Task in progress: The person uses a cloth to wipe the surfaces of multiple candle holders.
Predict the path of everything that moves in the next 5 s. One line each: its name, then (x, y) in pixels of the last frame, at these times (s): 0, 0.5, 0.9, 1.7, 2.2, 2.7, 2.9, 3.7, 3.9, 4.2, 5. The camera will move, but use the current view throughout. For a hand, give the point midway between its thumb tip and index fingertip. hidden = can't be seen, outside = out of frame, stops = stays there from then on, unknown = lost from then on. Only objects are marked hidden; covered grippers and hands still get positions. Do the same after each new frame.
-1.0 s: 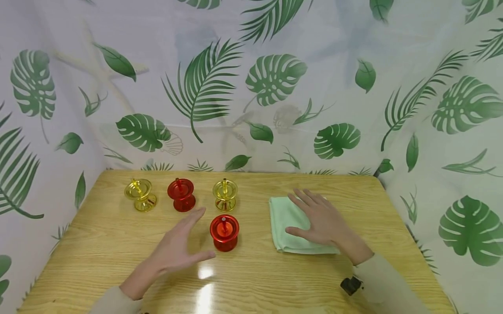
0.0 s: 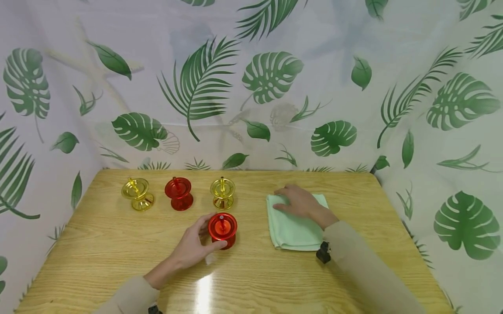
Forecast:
red metallic candle holder: (223, 230) (222, 228) (219, 227) (224, 220) (238, 223) (246, 227) (246, 229) (245, 230) stops
light green cloth: (300, 223) (303, 224) (306, 226) (293, 229) (286, 234) (286, 241) (281, 242) (279, 250) (278, 248) (279, 249) (272, 237)
left hand: (232, 221) (233, 220) (232, 217) (242, 213) (252, 217) (260, 219) (260, 220) (260, 222) stops
right hand: (280, 196) (287, 197) (294, 198) (292, 199) (276, 205) (265, 212) (261, 216) (261, 221) (264, 224) (275, 226) (259, 227)

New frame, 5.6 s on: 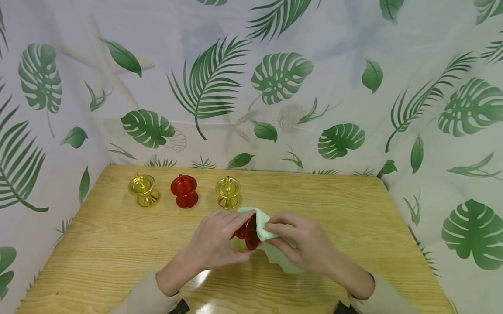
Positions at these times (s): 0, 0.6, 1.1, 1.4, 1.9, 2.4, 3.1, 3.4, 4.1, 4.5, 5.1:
light green cloth: (277, 244) (280, 246) (282, 247) (275, 247) (273, 252) (269, 267) (275, 259) (275, 252) (273, 255) (275, 258) (279, 252)
right hand: (270, 230) (271, 229) (280, 215) (275, 220) (263, 229) (260, 229) (279, 225) (275, 226) (263, 225) (268, 229) (283, 222)

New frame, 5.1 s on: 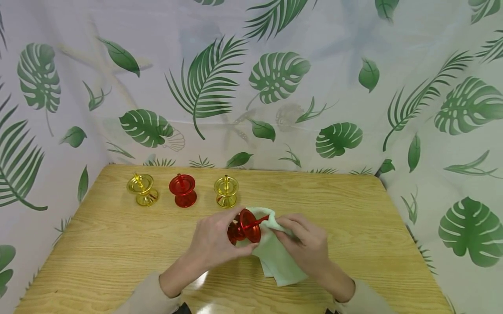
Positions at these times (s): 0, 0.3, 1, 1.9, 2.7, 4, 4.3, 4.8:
left hand: (259, 223) (262, 224) (257, 212) (261, 209) (259, 210) stops
right hand: (280, 220) (270, 225) (282, 219) (277, 217) (275, 214) (281, 212) (275, 213) (266, 213)

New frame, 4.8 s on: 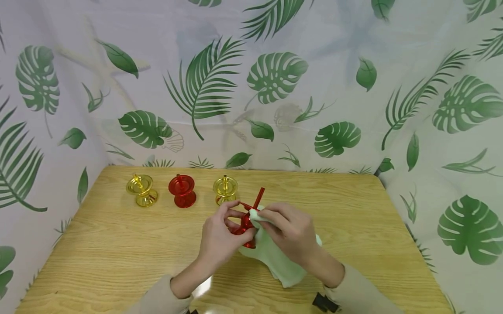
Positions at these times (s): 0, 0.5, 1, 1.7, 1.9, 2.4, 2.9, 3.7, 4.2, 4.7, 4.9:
red metallic candle holder: (248, 223) (244, 218) (241, 213) (256, 233) (261, 239) (264, 243) (258, 240) (254, 233) (255, 235) (252, 234) (249, 234)
light green cloth: (278, 249) (273, 248) (274, 249) (287, 228) (286, 230) (284, 238) (272, 228) (266, 219) (281, 240) (260, 216) (265, 214)
left hand: (256, 210) (255, 204) (252, 207) (265, 227) (269, 231) (272, 235) (264, 232) (261, 228) (261, 231) (259, 229) (258, 228)
right hand: (265, 212) (276, 215) (285, 217) (291, 199) (285, 203) (279, 220) (277, 225) (272, 226) (268, 216) (268, 227) (267, 235)

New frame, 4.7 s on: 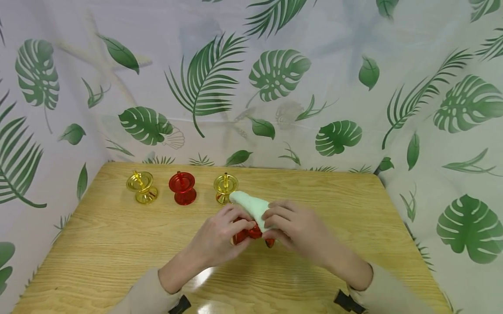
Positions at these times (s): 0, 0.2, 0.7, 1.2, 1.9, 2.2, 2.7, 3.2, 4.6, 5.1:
red metallic candle holder: (253, 232) (250, 231) (251, 231) (255, 237) (245, 206) (247, 203) (252, 210) (257, 214) (251, 213) (252, 214)
light green cloth: (261, 214) (266, 212) (262, 211) (282, 238) (276, 227) (269, 230) (268, 237) (270, 234) (273, 227) (276, 233)
left hand: (260, 227) (259, 226) (260, 226) (259, 233) (252, 205) (254, 201) (262, 204) (266, 209) (257, 199) (258, 200)
right hand: (270, 225) (268, 233) (268, 227) (280, 206) (292, 193) (289, 195) (286, 197) (285, 195) (284, 208) (288, 211)

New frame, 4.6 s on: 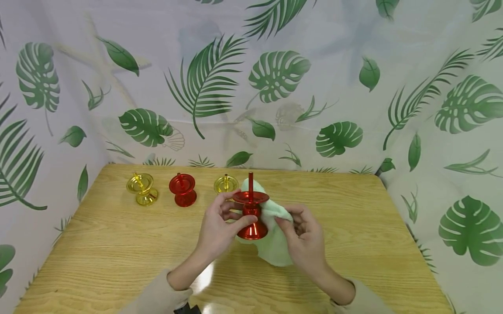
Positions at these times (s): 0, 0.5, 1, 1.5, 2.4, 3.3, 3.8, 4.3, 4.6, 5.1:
light green cloth: (273, 229) (276, 235) (275, 240) (272, 237) (275, 240) (273, 242) (273, 232) (276, 241) stops

